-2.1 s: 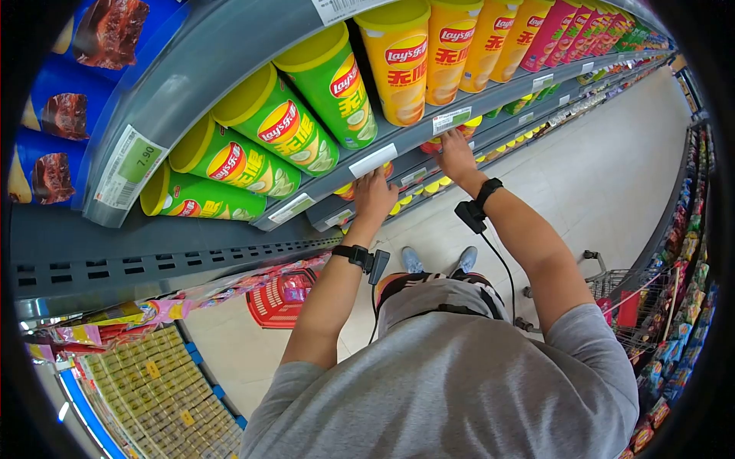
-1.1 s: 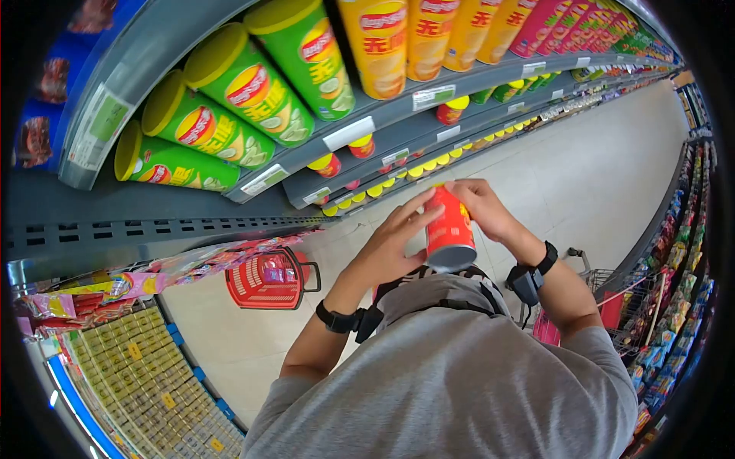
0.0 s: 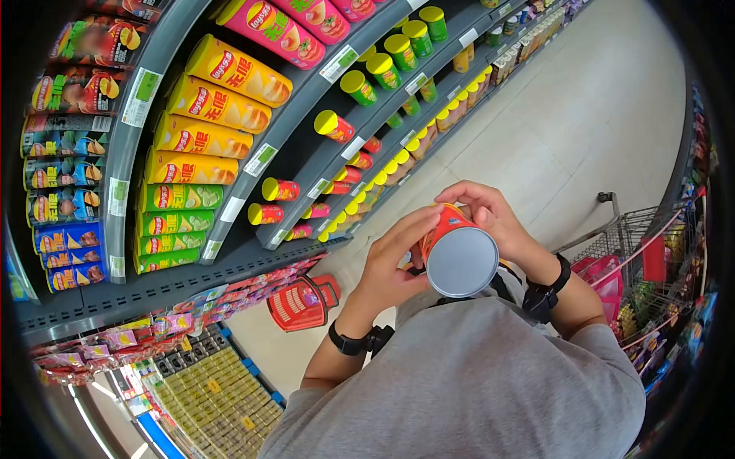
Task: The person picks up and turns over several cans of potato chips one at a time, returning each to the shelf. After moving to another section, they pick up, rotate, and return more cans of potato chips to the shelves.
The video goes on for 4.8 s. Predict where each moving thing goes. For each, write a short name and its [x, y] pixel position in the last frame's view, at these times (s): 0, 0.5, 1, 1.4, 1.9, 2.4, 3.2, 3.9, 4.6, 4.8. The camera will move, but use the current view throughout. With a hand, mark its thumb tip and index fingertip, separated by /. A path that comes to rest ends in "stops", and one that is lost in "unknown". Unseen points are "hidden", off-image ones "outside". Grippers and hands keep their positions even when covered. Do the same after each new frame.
small red Lay's chip can: [455, 249] [391, 241] [305, 247] [254, 250] [238, 261] [245, 259] [366, 199] [353, 170] [295, 178] [293, 176]
left hand: [443, 269]/[439, 215] [388, 257]/[371, 215] [301, 272]/[292, 252] [249, 267]/[236, 242] [234, 276]/[228, 247] [237, 274]/[234, 241] [329, 186]/[347, 172] [348, 191]/[329, 167] [295, 188]/[288, 179] [291, 181]/[287, 172]
right hand: [483, 214]/[439, 201] [408, 201]/[405, 206] [314, 226]/[324, 240] [268, 243]/[269, 233] [243, 260]/[251, 247] [252, 255]/[256, 244] [375, 169]/[379, 182] [374, 167]/[365, 155] [304, 179]/[294, 166] [295, 175]/[294, 163]

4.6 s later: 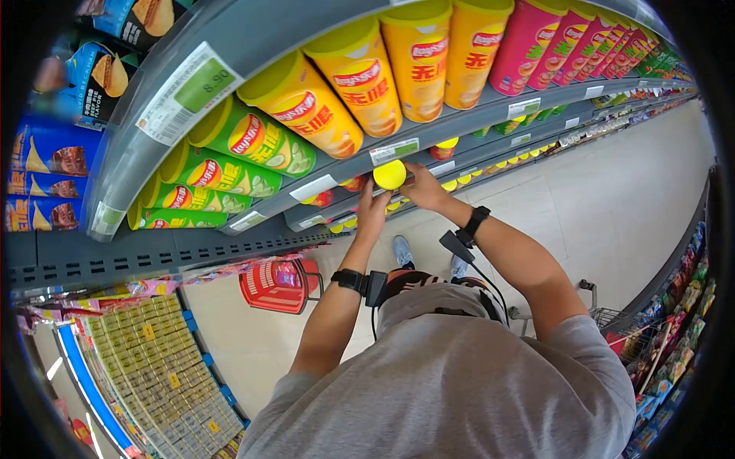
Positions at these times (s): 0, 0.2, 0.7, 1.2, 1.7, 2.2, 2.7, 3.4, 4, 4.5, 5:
small red Lay's chip can: [443, 148] [443, 148] [438, 154] [436, 202] [520, 255] [544, 273] [521, 254] [487, 271] [509, 280] [524, 301] [551, 279]
left hand: [388, 191]/[377, 173] [382, 179]/[374, 163] [379, 203]/[385, 193] [387, 219]/[393, 199] [533, 285]/[552, 242] [563, 302]/[578, 267] [512, 296]/[535, 271] [480, 300]/[491, 249] [505, 312]/[504, 257] [520, 332]/[521, 282] [540, 324]/[559, 294]
right hand: [402, 186]/[395, 165] [387, 173]/[387, 158] [435, 140]/[434, 129] [438, 177]/[439, 174] [565, 252]/[548, 250] [585, 271]/[568, 280] [562, 257]/[552, 257] [540, 290]/[517, 250] [542, 305]/[548, 277] [569, 314]/[557, 307] [584, 314]/[594, 285]

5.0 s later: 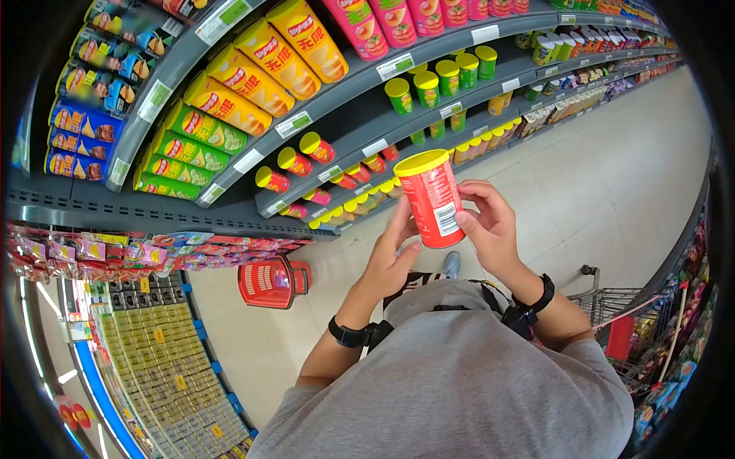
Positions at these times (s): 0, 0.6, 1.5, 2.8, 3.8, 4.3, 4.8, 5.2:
small red Lay's chip can: [432, 200] [438, 212] [353, 141] [345, 130] stops
small green Lay's chip can: [400, 95] [400, 95] [400, 95] [399, 102] [347, 225] [295, 237] [301, 233] [375, 208]
left hand: [419, 244]/[421, 202] [421, 214]/[407, 181] [338, 149]/[337, 139] [377, 192]/[379, 183] [324, 232]/[312, 195] [257, 235]/[272, 223] [260, 237]/[285, 216] [361, 232]/[335, 184]
right hand: [457, 217]/[460, 182] [471, 193]/[450, 195] [351, 137]/[355, 136] [394, 109]/[396, 88] [318, 195]/[334, 197] [293, 262]/[271, 223] [286, 251]/[284, 210] [384, 194]/[376, 170]

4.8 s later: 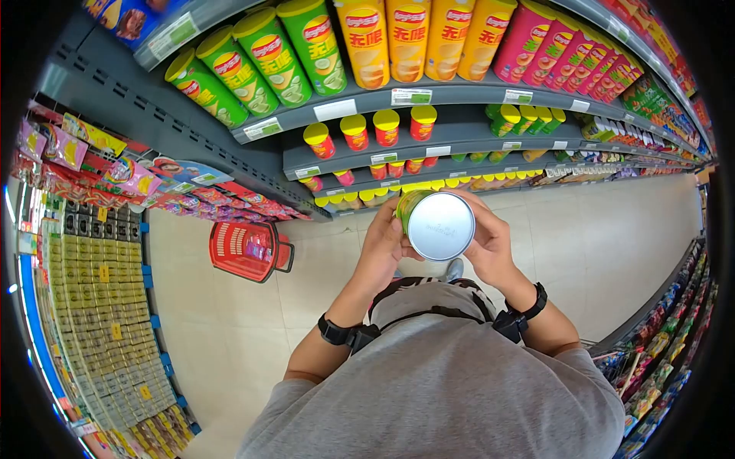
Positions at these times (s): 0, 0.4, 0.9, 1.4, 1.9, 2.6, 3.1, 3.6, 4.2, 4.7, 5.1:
small green Lay's chip can: [432, 223] [526, 222] [583, 204] [573, 198] [518, 180] [469, 189] [514, 201] [583, 216] [549, 177] [478, 124] [478, 125]
left hand: [394, 214]/[409, 196] [516, 245]/[489, 188] [563, 208]/[548, 209] [555, 195]/[535, 203] [498, 183]/[474, 152] [451, 183]/[437, 148] [507, 211]/[492, 169] [579, 219]/[572, 187] [546, 180]/[536, 162] [473, 124]/[463, 116] [469, 124]/[461, 122]
right hand: [455, 245]/[449, 194] [551, 220]/[537, 194] [584, 229]/[596, 185] [581, 223]/[589, 183] [541, 203]/[535, 178] [483, 199]/[478, 178] [533, 200]/[512, 188] [595, 214]/[585, 207] [556, 191]/[555, 173] [486, 131]/[486, 117] [498, 119]/[499, 106]

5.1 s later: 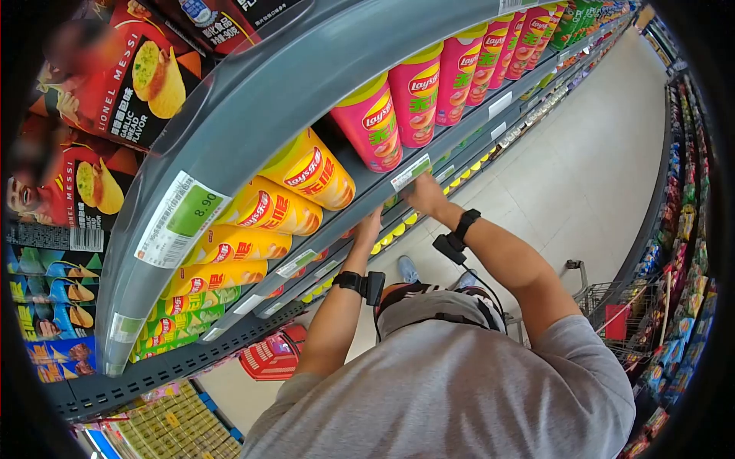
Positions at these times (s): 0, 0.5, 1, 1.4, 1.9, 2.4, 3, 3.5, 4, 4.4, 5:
small green Lay's chip can: [423, 168] [423, 174] [517, 251] [534, 245] [503, 303] [486, 346] [457, 372] [462, 365] [526, 309] [567, 258] [574, 234]
left hand: [382, 203]/[375, 198] [387, 207]/[373, 199] [524, 259]/[511, 228] [531, 243]/[502, 221] [474, 313]/[482, 298] [473, 366]/[454, 326] [460, 383]/[432, 373] [465, 379]/[436, 367] [528, 322]/[511, 301] [569, 272]/[558, 244] [565, 251]/[572, 234]
right hand: [407, 187]/[402, 168] [432, 181]/[427, 165] [522, 238]/[512, 218] [562, 255]/[557, 227] [527, 322]/[519, 288] [507, 363]/[494, 332] [484, 404]/[474, 373] [490, 392]/[480, 366] [564, 322]/[551, 293] [601, 259]/[588, 235] [599, 223]/[589, 231]

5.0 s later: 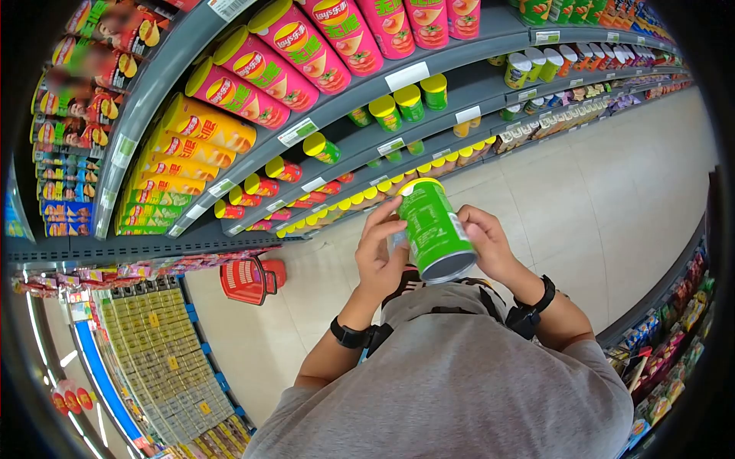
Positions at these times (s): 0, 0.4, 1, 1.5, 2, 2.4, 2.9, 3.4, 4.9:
small green Lay's chip can: [436, 231] [397, 192] [338, 168] [352, 143] [356, 143] [342, 148] [349, 133] stops
small green Lay's chip can: [385, 112] [385, 112] [385, 112] [385, 118] [386, 123] [386, 128] [378, 125] [439, 214] [298, 286]
left hand: [409, 244]/[404, 223] [383, 206]/[369, 168] [314, 161]/[331, 155] [334, 141]/[343, 138] [344, 139]/[345, 130] [340, 157]/[337, 143] [353, 190]/[352, 174] [418, 217]/[414, 180] [289, 305]/[266, 258]
right hand: [463, 227]/[458, 235] [416, 208]/[417, 184] [335, 170]/[341, 163] [352, 146]/[354, 128] [356, 142]/[354, 127] [371, 134]/[376, 114] [375, 135]/[368, 113] [429, 179]/[432, 180] [290, 290]/[290, 269]

